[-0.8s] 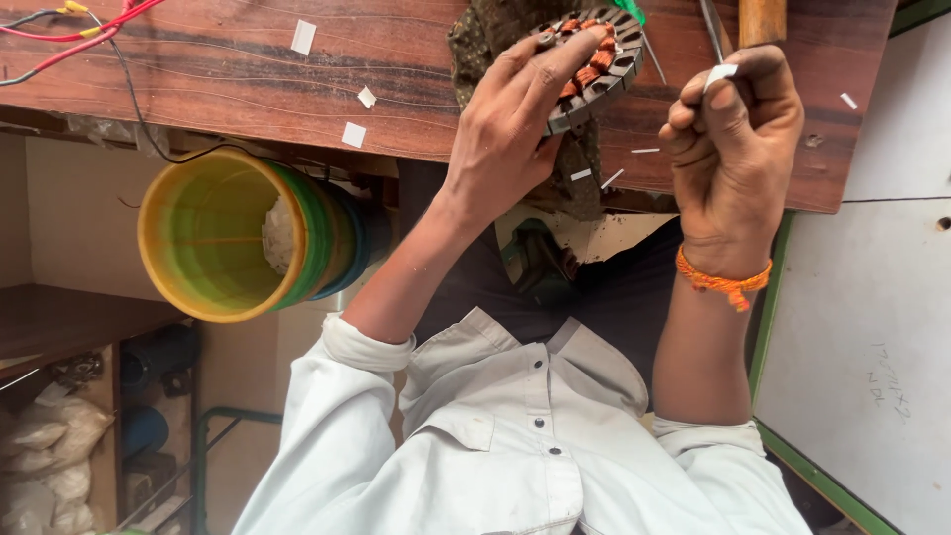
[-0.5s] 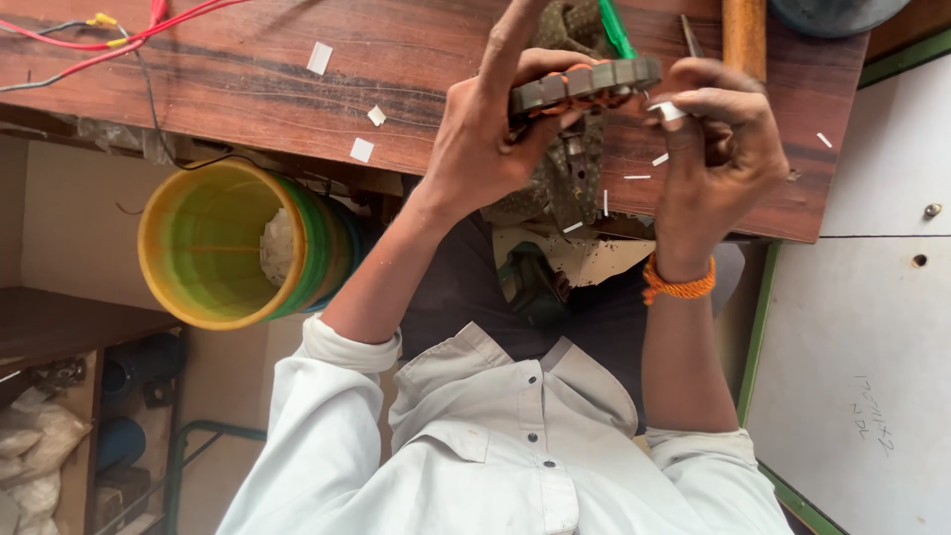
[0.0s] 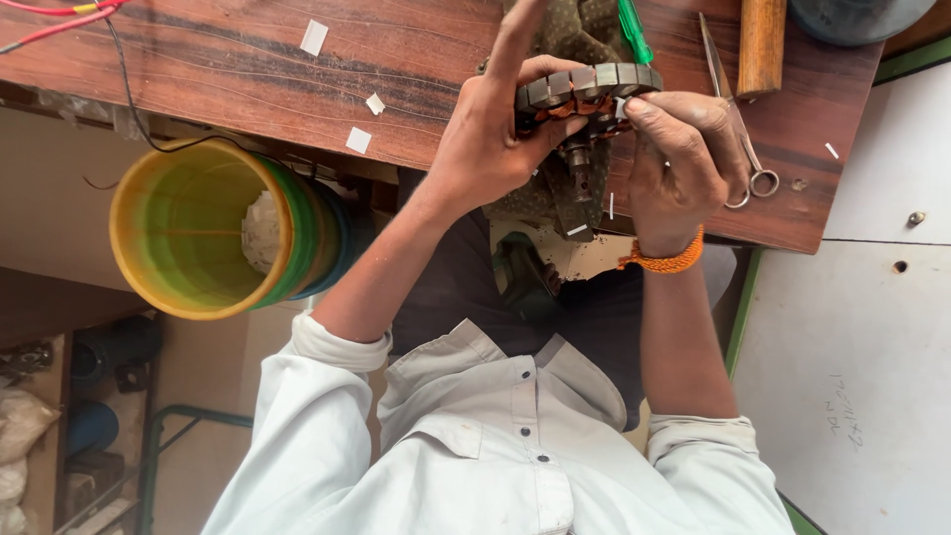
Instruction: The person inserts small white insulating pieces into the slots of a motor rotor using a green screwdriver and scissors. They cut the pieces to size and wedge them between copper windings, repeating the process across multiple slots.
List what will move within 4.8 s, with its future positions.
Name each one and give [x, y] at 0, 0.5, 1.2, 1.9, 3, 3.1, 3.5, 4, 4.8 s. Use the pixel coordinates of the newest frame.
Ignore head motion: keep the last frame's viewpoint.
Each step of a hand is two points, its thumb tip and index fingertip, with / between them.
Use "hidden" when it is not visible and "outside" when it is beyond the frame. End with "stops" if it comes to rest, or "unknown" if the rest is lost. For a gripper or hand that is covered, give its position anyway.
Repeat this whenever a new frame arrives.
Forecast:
motor rotor with copper windings: [588, 94] [589, 77] [590, 95] [615, 101] [630, 91] [630, 90] [646, 82] [625, 65] [636, 60]
small white insulating piece: [623, 107] [615, 88] [631, 103] [636, 112] [638, 107] [636, 105] [629, 103] hidden hidden
left hand: [582, 119]/outside [599, 96]/[587, 52] [584, 114]/[594, 75] [613, 128]/[598, 61] [628, 123]/[614, 45] [627, 122]/[616, 46] [641, 136]/[630, 35] [619, 106]/[603, 24] [625, 109]/[610, 22]
right hand: [634, 105]/[636, 110] [637, 81]/[630, 74] [643, 96]/[655, 102] [656, 97]/[661, 100] [652, 98]/[651, 100] [656, 103]/[650, 103] [654, 110]/[649, 98] [630, 81]/[611, 75] [643, 89]/[626, 78]

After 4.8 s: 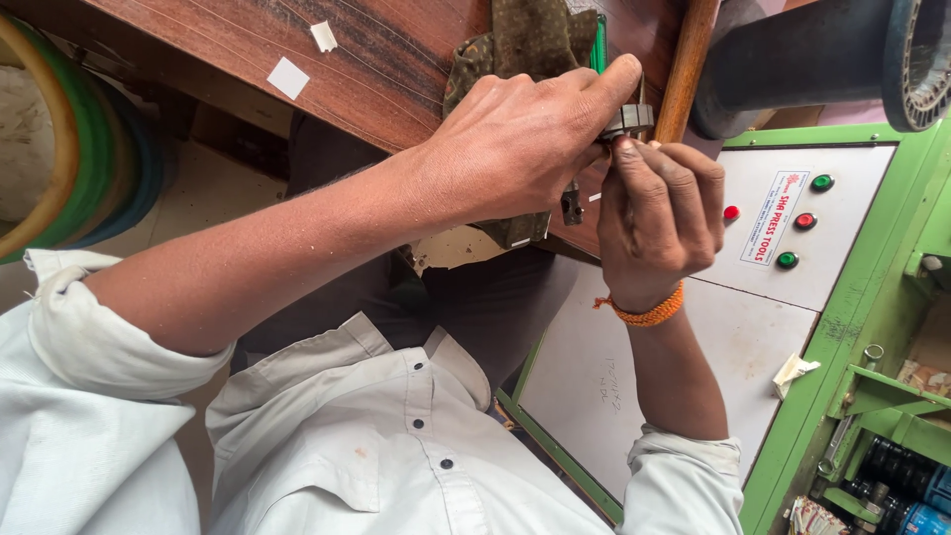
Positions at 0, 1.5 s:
motor rotor with copper windings: [620, 122] [628, 144]
left hand: [591, 157]/[613, 82] [588, 176]/[628, 107]
right hand: [619, 150]/[621, 141] [628, 162]/[629, 162]

